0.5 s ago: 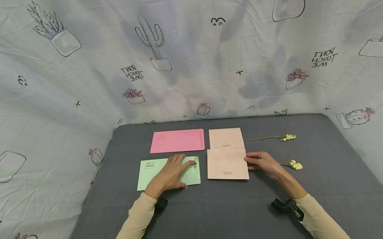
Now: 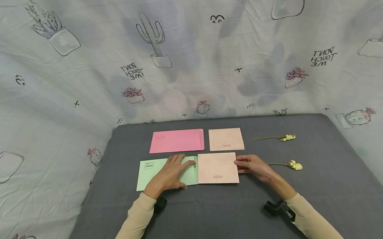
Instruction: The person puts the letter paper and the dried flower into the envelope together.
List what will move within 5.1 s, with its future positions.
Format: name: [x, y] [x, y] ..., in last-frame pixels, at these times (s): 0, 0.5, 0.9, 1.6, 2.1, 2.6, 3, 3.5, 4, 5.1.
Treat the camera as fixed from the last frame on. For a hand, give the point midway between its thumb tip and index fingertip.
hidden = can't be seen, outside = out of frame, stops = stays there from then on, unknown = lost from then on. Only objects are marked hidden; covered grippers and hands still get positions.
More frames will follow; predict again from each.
peach letter paper: [218, 168] [215, 169] [214, 168] [213, 167] [211, 168] [207, 168] [205, 168] [201, 169] [197, 168] [200, 168]
right hand: [232, 162] [229, 162] [228, 160] [228, 160] [225, 162] [223, 160] [221, 160] [217, 162] [213, 165] [207, 167]

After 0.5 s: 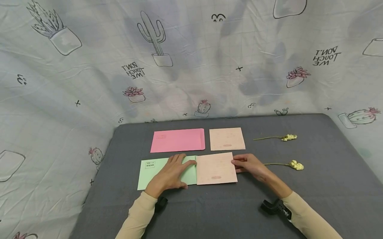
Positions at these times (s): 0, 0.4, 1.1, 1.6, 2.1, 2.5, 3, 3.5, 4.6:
peach letter paper: [216, 169] [215, 167] [214, 167] [212, 168] [208, 168] [206, 168] [202, 168] [198, 168] [201, 168]
right hand: [230, 162] [229, 160] [228, 160] [226, 162] [223, 160] [221, 159] [218, 162] [213, 165] [208, 167]

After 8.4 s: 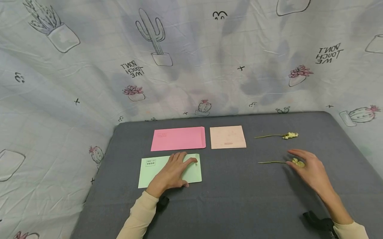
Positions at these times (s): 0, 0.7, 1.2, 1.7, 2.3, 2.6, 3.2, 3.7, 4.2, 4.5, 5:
yellow dried flower: [298, 163] [298, 164] [294, 160] [281, 156] [269, 157] [261, 157] [244, 155] [235, 156] [233, 155] [228, 157] [219, 156]
right hand: [289, 159] [294, 166] [291, 160] [279, 157] [267, 157] [258, 157] [242, 156] [232, 156] [230, 156] [225, 158] [217, 158]

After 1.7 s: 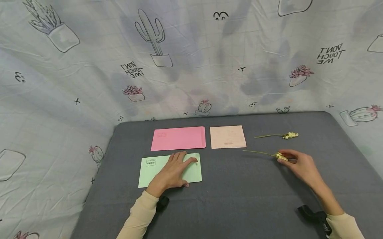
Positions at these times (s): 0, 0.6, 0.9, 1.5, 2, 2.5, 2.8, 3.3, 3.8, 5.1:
yellow dried flower: [281, 157] [269, 157] [261, 157] [245, 155] [236, 156] [234, 156] [229, 157] [220, 157] [215, 157] [207, 159]
right hand: [279, 157] [267, 157] [259, 157] [242, 156] [232, 157] [230, 156] [225, 158] [217, 158] [213, 158] [209, 159]

